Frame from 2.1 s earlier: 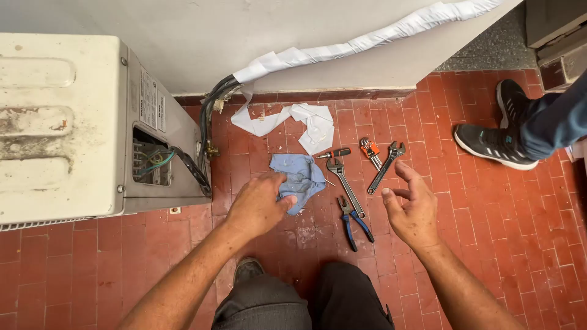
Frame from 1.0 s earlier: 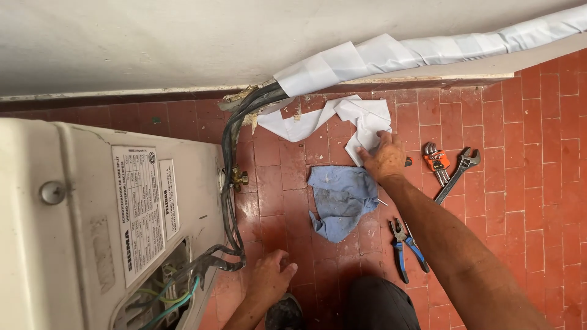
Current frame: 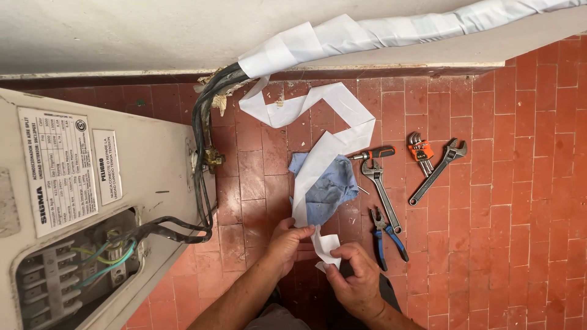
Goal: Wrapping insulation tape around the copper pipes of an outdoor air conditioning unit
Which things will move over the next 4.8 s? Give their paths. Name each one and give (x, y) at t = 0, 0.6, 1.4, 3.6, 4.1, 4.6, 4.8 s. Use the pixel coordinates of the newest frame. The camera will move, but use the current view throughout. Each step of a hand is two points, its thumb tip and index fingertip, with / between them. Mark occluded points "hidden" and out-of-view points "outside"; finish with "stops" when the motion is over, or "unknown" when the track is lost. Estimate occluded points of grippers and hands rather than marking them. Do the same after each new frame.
long white insulation tape strip: (332, 145) (397, 242) outside hidden hidden (362, 189) (367, 215)
left hand: (316, 227)/(309, 220) (360, 294)/(343, 263) (436, 326)/(449, 328) (341, 221)/(334, 218) (338, 152)/(324, 148) (340, 139)/(328, 130) (354, 158)/(339, 146)
right hand: (329, 262)/(334, 253) outside outside unknown

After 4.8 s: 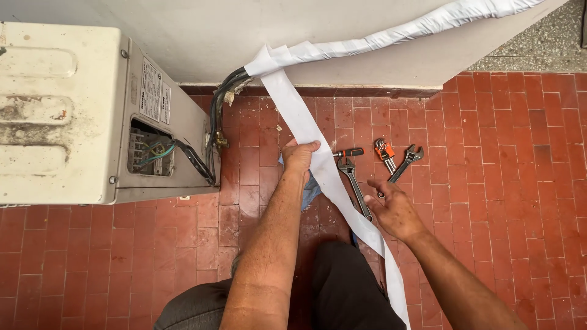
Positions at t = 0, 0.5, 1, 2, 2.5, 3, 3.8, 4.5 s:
long white insulation tape strip: (332, 182) (346, 173) (394, 199) (265, 221) (271, 236) outside hidden hidden
small piece of masking tape: hidden hidden outside (413, 296) hidden hidden hidden hidden
left hand: (324, 142)/(314, 134) (379, 191)/(373, 191) (468, 236)/(455, 239) (259, 284)/(260, 301) outside outside unknown
right hand: (369, 200)/(371, 186) (339, 162)/(339, 160) (427, 305)/(427, 309) outside unknown

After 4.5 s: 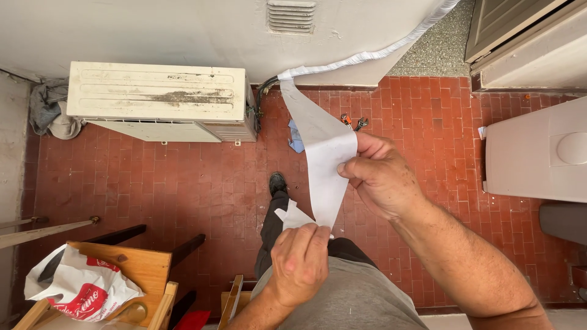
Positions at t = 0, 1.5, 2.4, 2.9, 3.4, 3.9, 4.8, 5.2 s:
long white insulation tape strip: (323, 151) (306, 186) (313, 182) (310, 184) (300, 182) (312, 177) (329, 165) (322, 163)
small piece of masking tape: hidden hidden (318, 263) (331, 257) (337, 240) (351, 233) (378, 219) (370, 219)
left hand: (311, 230)/(326, 228) (332, 222)/(327, 214) (325, 202)/(323, 191) (335, 231)/(335, 214) (333, 223)/(329, 204) (340, 220)/(336, 201) (367, 215)/(369, 226) (353, 208)/(353, 222)
right hand: (340, 170)/(330, 150) (313, 173)/(310, 170) (343, 232)/(329, 233) (345, 232)/(342, 228) (340, 240)/(338, 223) (349, 243)/(347, 243) (379, 216)/(378, 210) (378, 229)/(379, 231)

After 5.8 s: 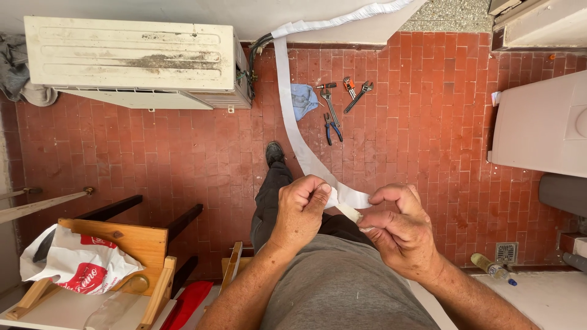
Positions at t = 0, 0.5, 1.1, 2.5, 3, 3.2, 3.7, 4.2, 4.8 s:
long white insulation tape strip: (295, 139) (291, 118) (302, 125) hidden hidden hidden (257, 95) (306, 160) (292, 170)
small piece of masking tape: (350, 213) (349, 209) (360, 218) outside outside outside stops
left hand: (327, 185)/(323, 201) (332, 205)/(363, 165) (328, 211)/(338, 210) unknown
right hand: (362, 222)/(360, 225) (365, 207)/(352, 218) (385, 223)/(375, 224) outside outside outside (285, 192)/(290, 202) (332, 242)/(323, 234) (354, 246)/(354, 233)

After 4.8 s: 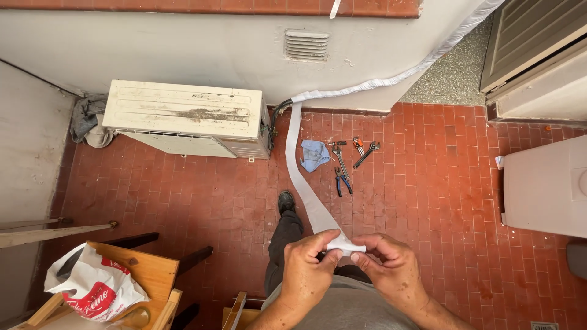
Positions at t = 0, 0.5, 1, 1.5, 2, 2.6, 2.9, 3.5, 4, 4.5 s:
long white insulation tape strip: (302, 186) (318, 184) (305, 189) (313, 187) (315, 188) (304, 187) (318, 186) (305, 195) stops
left hand: (338, 251)/(338, 232) (336, 245)/(337, 246) (335, 248)/(336, 234) (332, 247)/(333, 246) (334, 253)/(337, 240) (336, 252)/(338, 247) (335, 250)/(339, 248) (332, 261)/(335, 261) (328, 261)/(328, 260) (328, 257)/(327, 246)
right hand: (352, 255)/(352, 243) (355, 248)/(354, 243) (347, 256)/(350, 237) (346, 249)/(345, 246) (341, 259)/(344, 244) (345, 253)/(345, 245) (345, 251)/(345, 249) (342, 265)/(338, 253) (338, 268)/(337, 252) (336, 268)/(336, 234)

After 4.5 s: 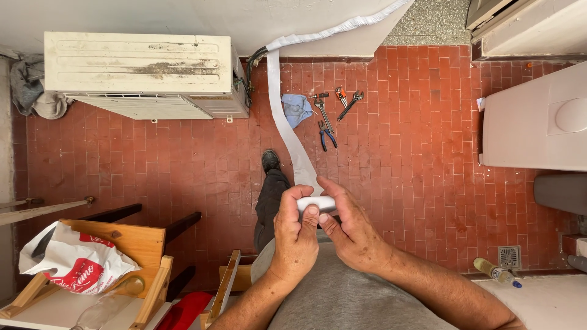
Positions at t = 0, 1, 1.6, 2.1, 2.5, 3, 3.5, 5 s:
left hand: (313, 205)/(312, 194) (328, 211)/(328, 200) (326, 210)/(327, 206) (326, 213)/(325, 207) (327, 214)/(326, 208) (333, 221)/(329, 208) (322, 220)/(322, 207) (324, 222)/(324, 216)
right hand: (323, 215)/(321, 181) (334, 208)/(332, 205) (330, 211)/(330, 205) (327, 217)/(328, 205) (331, 219)/(332, 208) (331, 220)/(332, 208) (324, 225)/(328, 208) (328, 226)/(328, 210)

